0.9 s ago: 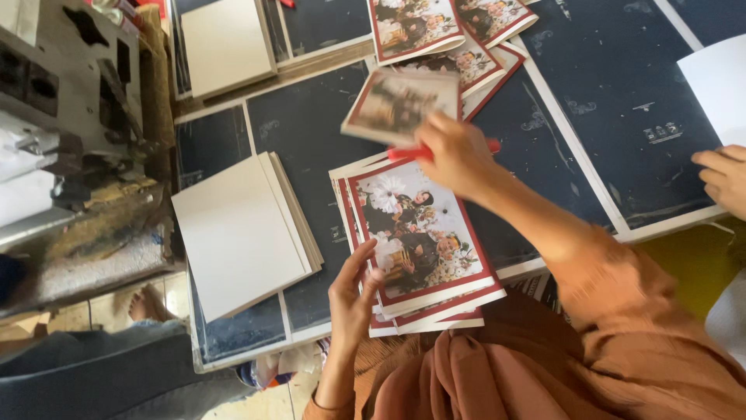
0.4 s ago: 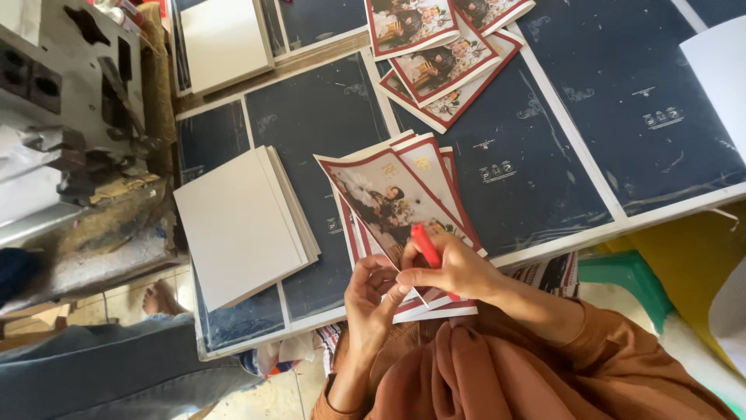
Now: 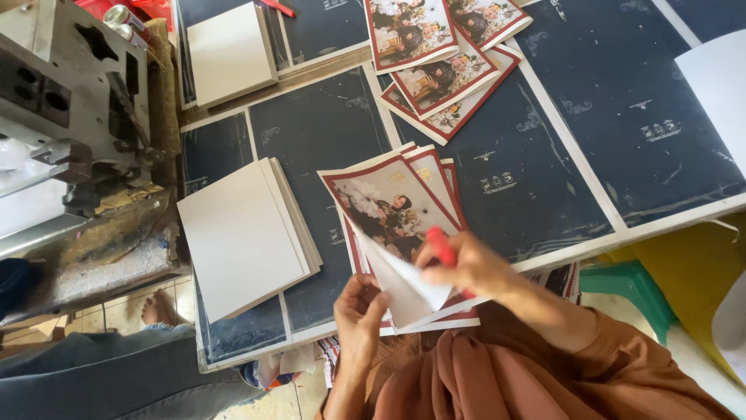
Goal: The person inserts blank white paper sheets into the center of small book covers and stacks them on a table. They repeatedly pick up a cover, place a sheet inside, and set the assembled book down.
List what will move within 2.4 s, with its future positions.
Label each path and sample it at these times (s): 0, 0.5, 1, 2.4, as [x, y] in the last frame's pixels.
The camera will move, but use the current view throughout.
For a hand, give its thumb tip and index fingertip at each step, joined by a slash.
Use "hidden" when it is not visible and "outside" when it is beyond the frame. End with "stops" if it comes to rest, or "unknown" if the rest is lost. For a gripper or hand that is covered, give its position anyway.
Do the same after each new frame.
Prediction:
red-bordered photo book cover: [394, 222] [427, 215] stops
red utility knife: [443, 250] [636, 193] [643, 197] [471, 244]
blank white paper sheet: [239, 240] [239, 240] [228, 240] [372, 220]
left hand: [386, 294]/[380, 292] [310, 281]/[296, 271] [222, 281]/[187, 281] [359, 294]/[349, 268]
right hand: [427, 274]/[426, 277] [594, 190]/[605, 177] [614, 182]/[608, 180] [447, 248]/[451, 226]

